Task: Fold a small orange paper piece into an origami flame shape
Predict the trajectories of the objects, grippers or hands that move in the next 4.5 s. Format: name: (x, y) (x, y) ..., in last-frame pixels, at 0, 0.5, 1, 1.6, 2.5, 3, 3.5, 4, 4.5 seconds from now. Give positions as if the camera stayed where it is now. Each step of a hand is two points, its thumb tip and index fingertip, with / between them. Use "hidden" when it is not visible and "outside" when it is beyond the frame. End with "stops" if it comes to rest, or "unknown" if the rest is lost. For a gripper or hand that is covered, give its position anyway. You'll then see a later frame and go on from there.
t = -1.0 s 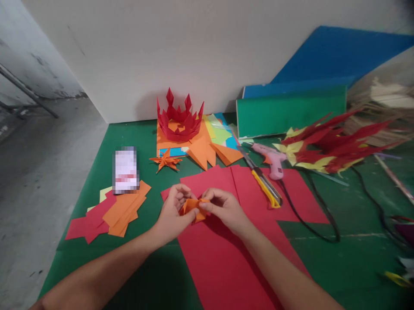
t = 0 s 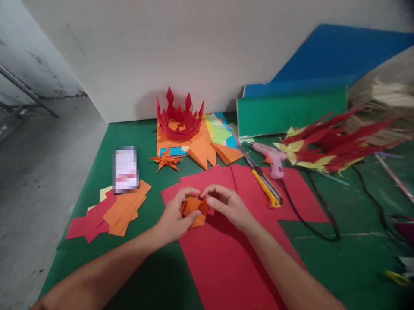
left hand: (199, 211)/(198, 195) (198, 214)/(200, 202) (199, 215)/(200, 204) (200, 208)/(197, 197) (198, 209)/(197, 198) (195, 210)/(197, 197) (196, 214)/(196, 204) (198, 206)/(194, 205) (197, 206)/(193, 199)
right hand: (205, 198)/(202, 198) (204, 197)/(207, 205) (204, 194)/(212, 205) (203, 205)/(201, 207) (198, 206)/(211, 208) (205, 197)/(199, 202) (204, 194)/(201, 201) (202, 196)/(196, 200) (206, 191)/(200, 196)

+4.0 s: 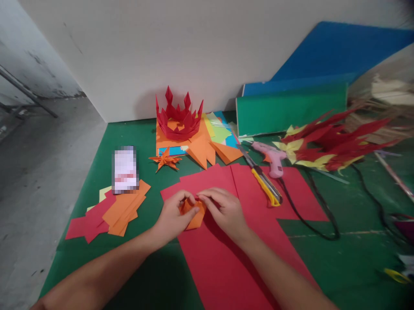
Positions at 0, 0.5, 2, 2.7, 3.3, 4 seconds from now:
small folded orange paper: (193, 214) (193, 206) (191, 199) (187, 199) (200, 205) (200, 211)
left hand: (197, 206)/(193, 205) (196, 206)/(192, 198) (191, 196)/(193, 190) (185, 188)/(178, 190) (193, 195)/(184, 197) (195, 200)/(197, 199)
right hand: (201, 195)/(196, 199) (205, 190)/(199, 195) (196, 200)/(200, 207) (200, 195)/(201, 198) (207, 188)/(206, 192) (207, 190)/(200, 186)

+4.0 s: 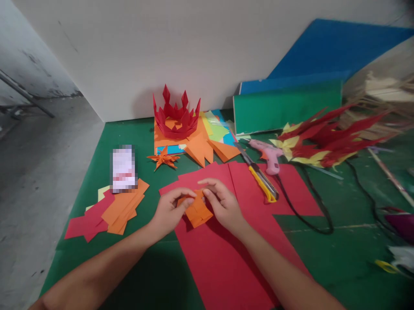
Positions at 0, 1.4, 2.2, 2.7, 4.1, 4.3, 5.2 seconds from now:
small folded orange paper: (199, 208) (192, 197) (196, 200) (196, 200) (191, 196) (188, 193) (187, 189)
left hand: (193, 197)/(195, 197) (187, 192)/(192, 191) (190, 197)/(195, 196) (190, 199)/(192, 198) (186, 194)/(192, 192) (185, 190)/(189, 186) (185, 191)/(187, 180)
right hand: (205, 188)/(198, 184) (202, 195)/(197, 194) (200, 195)/(201, 196) (201, 198)/(199, 195) (196, 199)/(198, 189) (197, 199)/(191, 192) (197, 198)/(193, 200)

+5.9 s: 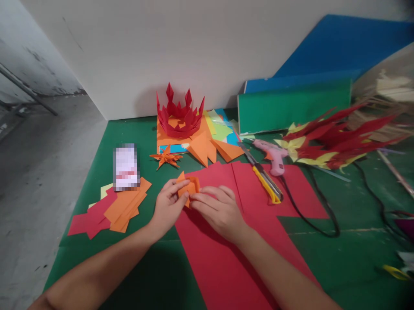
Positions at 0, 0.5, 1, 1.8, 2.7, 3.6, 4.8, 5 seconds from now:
small folded orange paper: (188, 189) (188, 188) (189, 188) (189, 191) (190, 192) (191, 194) (193, 194) (193, 196)
left hand: (189, 192)/(191, 181) (190, 191)/(192, 182) (191, 192)/(193, 184) (193, 194)/(195, 185) (192, 195)/(196, 186) (193, 195)/(195, 187) (195, 200)/(196, 188) (196, 200)/(196, 191)
right hand: (199, 202)/(192, 204) (198, 202)/(192, 205) (199, 205)/(190, 207) (199, 207)/(191, 211) (199, 207)/(191, 212) (198, 203)/(195, 209) (198, 195)/(205, 207) (198, 196)/(204, 206)

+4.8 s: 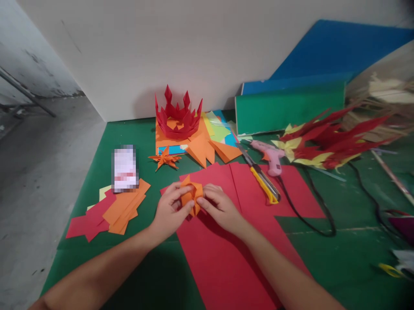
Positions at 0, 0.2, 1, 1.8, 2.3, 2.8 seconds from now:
left hand: (194, 201)/(195, 189) (194, 201)/(195, 192) (195, 194)/(187, 192) (189, 189)/(183, 197) (179, 191)/(189, 195) (191, 201)/(194, 205)
right hand: (196, 196)/(204, 208) (197, 197)/(202, 207) (202, 191)/(207, 198) (204, 190)/(205, 195) (215, 189)/(203, 193) (203, 197)/(199, 201)

